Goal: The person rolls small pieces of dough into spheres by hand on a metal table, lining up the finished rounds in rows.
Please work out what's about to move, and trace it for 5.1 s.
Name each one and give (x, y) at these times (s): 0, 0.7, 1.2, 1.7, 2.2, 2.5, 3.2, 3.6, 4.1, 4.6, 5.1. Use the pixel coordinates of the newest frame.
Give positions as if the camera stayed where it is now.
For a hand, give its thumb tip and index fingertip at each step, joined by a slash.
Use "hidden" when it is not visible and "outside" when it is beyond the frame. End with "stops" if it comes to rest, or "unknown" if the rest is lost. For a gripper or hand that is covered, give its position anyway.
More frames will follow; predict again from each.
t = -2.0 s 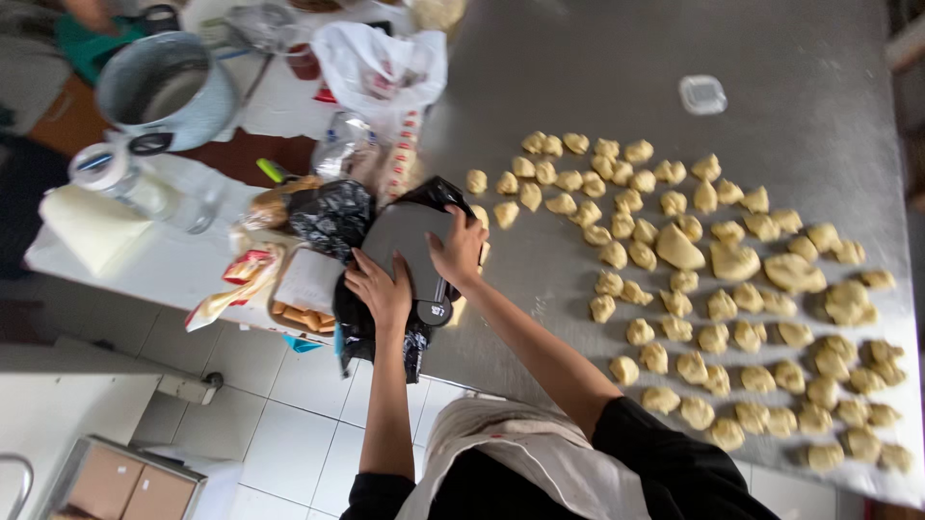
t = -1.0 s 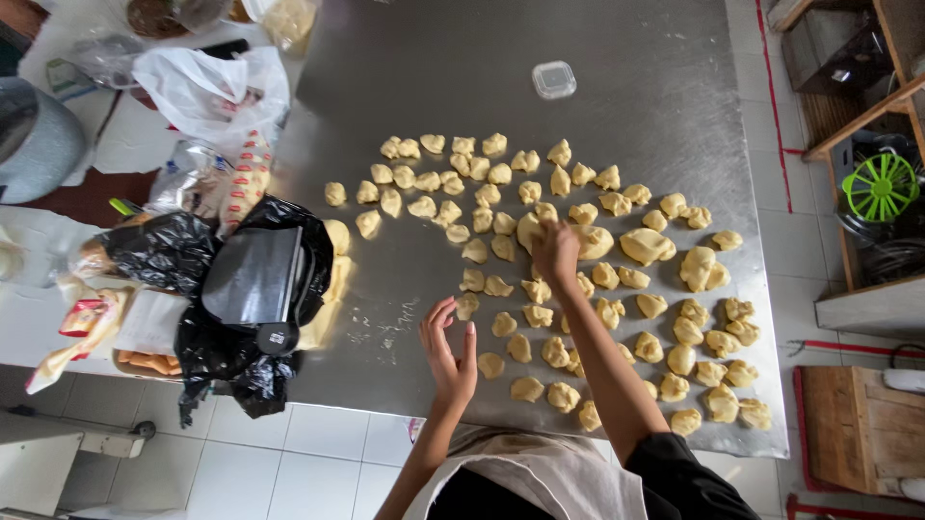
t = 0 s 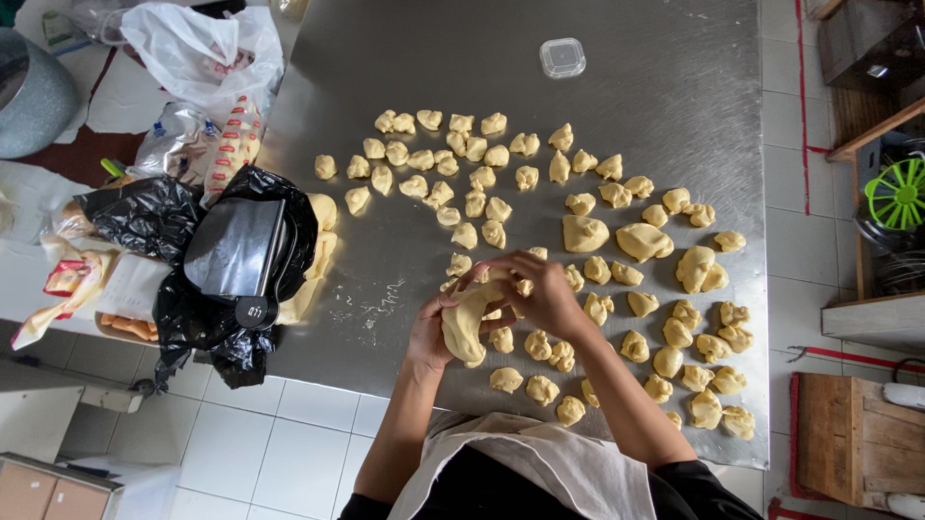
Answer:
large dough piece: (465, 326) (374, 329) (366, 336) (356, 338) (367, 332) (372, 333) (383, 334) (380, 324) (374, 356) (361, 356) (364, 346)
large dough piece: (584, 234) (577, 222) (584, 235) (484, 272) (429, 353) (438, 341) (428, 360) (422, 349) (422, 388) (433, 369) (426, 355)
small dough piece: (523, 287) (531, 217) stops
left hand: (455, 296)/(483, 268) (365, 303)/(364, 300) (378, 336)/(363, 312) (379, 341)/(355, 323) (399, 335)/(392, 330) (401, 337)/(395, 331) (411, 345)/(407, 337) (403, 331)/(398, 326) (393, 374)/(389, 356) (382, 368)/(379, 354) (384, 357)/(376, 335)
right hand: (499, 285)/(484, 257) (546, 228)/(559, 205) (580, 233)/(591, 212) (486, 284)/(508, 253) (411, 349)/(418, 345) (420, 339)/(427, 323) (414, 356)/(417, 345) (405, 348)/(413, 336) (407, 393)/(407, 381) (430, 379)/(424, 365) (421, 359)/(432, 336)

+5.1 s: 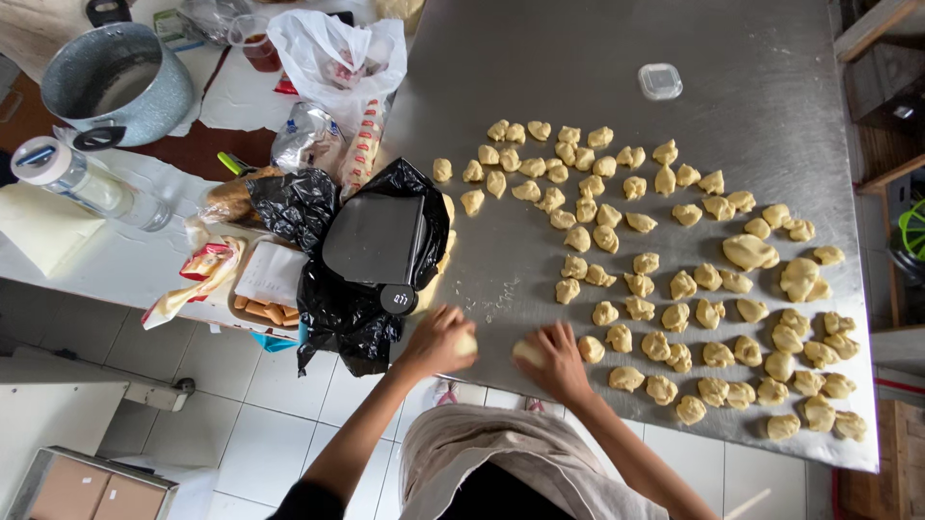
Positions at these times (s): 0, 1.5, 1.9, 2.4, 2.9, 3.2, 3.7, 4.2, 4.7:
large dough piece: (461, 344) (484, 313) (470, 317) (476, 323) (481, 332) (468, 348) (466, 329) (475, 333) (485, 342)
left hand: (474, 357)/(467, 335) (508, 313)/(501, 307) (498, 315)/(485, 304) (495, 322)/(490, 315) (498, 329)/(492, 324) (479, 357)/(469, 335) (484, 331)/(473, 315) (495, 333)/(487, 323) (504, 340)/(497, 336)
right hand: (518, 359)/(531, 337) (507, 329)/(517, 323) (515, 326)/(531, 313) (509, 330)/(515, 322) (505, 340)/(512, 326) (524, 358)/(538, 345) (518, 336)/(535, 324) (514, 342)/(526, 331) (510, 349)/(523, 341)

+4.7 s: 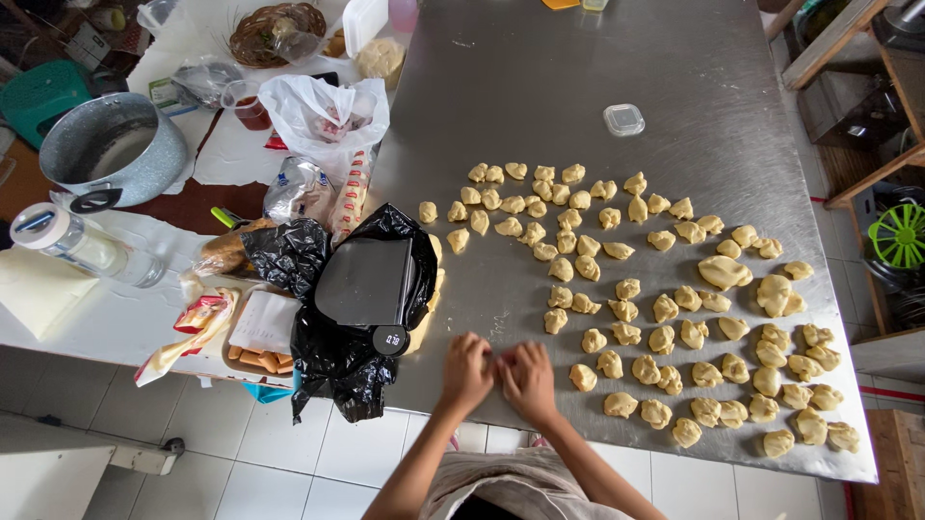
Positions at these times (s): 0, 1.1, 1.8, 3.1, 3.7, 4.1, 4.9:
large dough piece: (474, 365) (464, 391) (461, 362) (451, 378) (468, 346) (469, 351) (456, 367)
large dough piece: (519, 374) (531, 406) (528, 367) (525, 394) (513, 360) (516, 369) (518, 382)
left hand: (492, 363)/(486, 358) (485, 392)/(477, 378) (469, 369)/(462, 344) (464, 385)/(451, 369) (483, 338)/(479, 327) (482, 352)/(477, 337) (469, 369)/(459, 348)
right hand: (498, 370)/(510, 360) (509, 418)/(515, 387) (513, 371)/(529, 351) (510, 399)/(522, 375) (497, 361)/(508, 339) (498, 378)/(506, 346) (497, 387)/(508, 357)

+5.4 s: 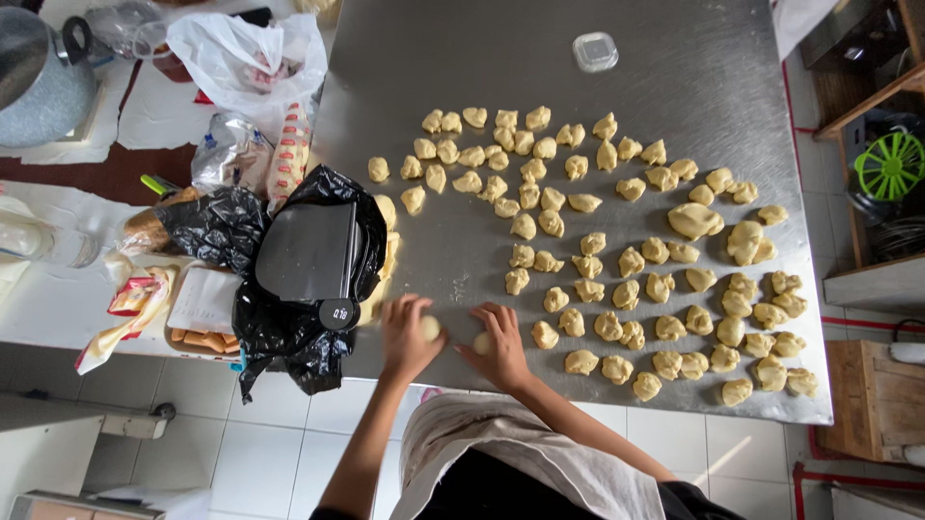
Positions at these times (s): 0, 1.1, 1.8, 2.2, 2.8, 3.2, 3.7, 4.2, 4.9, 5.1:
large dough piece: (428, 328) (423, 303) (423, 320) (411, 336) (437, 279) (394, 5) (362, 3) outside stops
large dough piece: (486, 344) (475, 313) (471, 334) (484, 343) (496, 342) (558, 283) (578, 259) (440, 52) outside outside
left hand: (441, 327)/(431, 303) (449, 321)/(415, 265) (450, 330)/(435, 281) (432, 351)/(412, 301) (453, 302)/(442, 267) (411, 13)/outside (381, 21)/outside (510, 201)/(492, 178) (475, 328)/(458, 315) (488, 323)/(468, 296)
right hand: (466, 352)/(475, 316) (458, 341)/(472, 277) (452, 355)/(454, 303) (475, 374)/(469, 321) (495, 368)/(478, 321) (553, 303)/(562, 257) (574, 277)/(587, 247) (430, 59)/(445, 34) (411, 39)/outside (500, 158)/(488, 119)

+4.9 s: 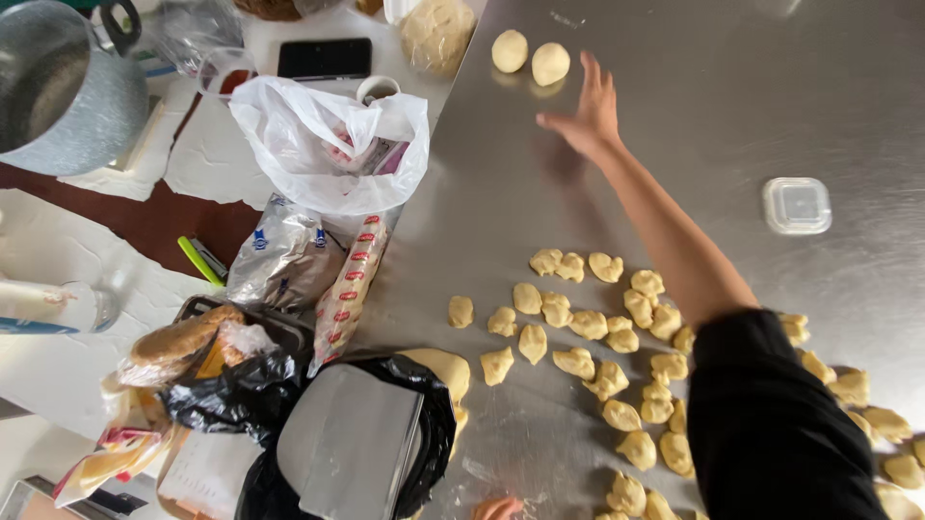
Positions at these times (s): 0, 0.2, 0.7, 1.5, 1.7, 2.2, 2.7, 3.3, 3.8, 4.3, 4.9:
large dough piece: outside outside outside outside outside outside outside outside outside (444, 504) (466, 478)
large dough piece: outside outside outside outside outside (914, 493) (904, 474) outside outside outside outside
left hand: (531, 510)/(513, 484) outside/(538, 502) outside outside outside outside outside/(467, 510) outside/(486, 514) outside (463, 493)/(441, 482) (490, 476)/(480, 474)
right hand: (541, 122)/(584, 54) (633, 356)/(631, 295) outside outside outside (897, 499)/outside outside outside outside/(540, 518) outside/(524, 514) outside/(502, 508)

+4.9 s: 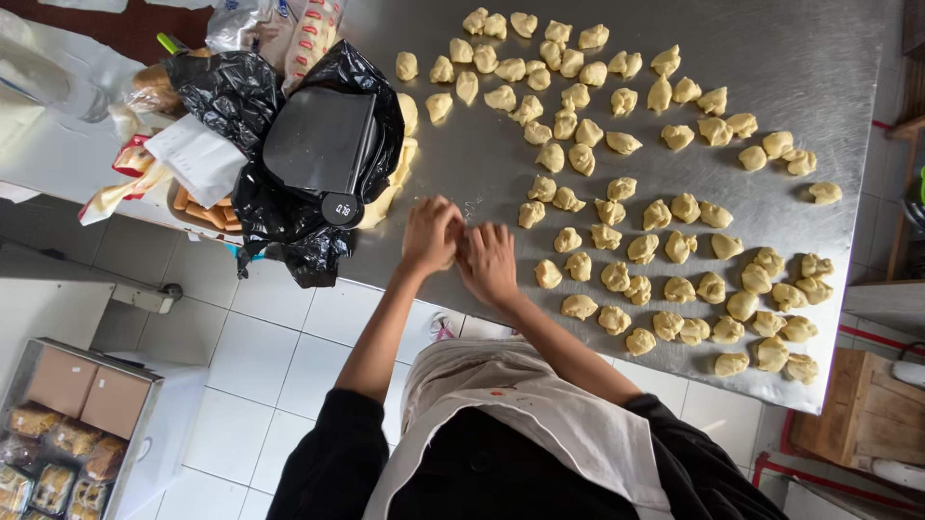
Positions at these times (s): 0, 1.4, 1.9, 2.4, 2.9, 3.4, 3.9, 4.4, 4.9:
large dough piece: (441, 231) (441, 250) (433, 254) (432, 267) (433, 272) (426, 276) (432, 275) (431, 274) (420, 273)
large dough piece: (481, 257) (489, 268) (487, 287) (485, 297) (489, 297) stops
left hand: (460, 227)/(452, 223) (458, 247)/(458, 238) (457, 252)/(447, 250) (458, 262)/(444, 262) (446, 270)/(440, 261) (445, 278)/(430, 267) (450, 283)/(438, 271) (447, 281)/(436, 270) (443, 277)/(425, 265)
right hand: (456, 255)/(469, 234) (466, 262)/(472, 251) (469, 288)/(472, 279) (468, 303)/(471, 289) (477, 305)/(482, 291) (470, 305)/(480, 288) (483, 306)/(489, 290) stops

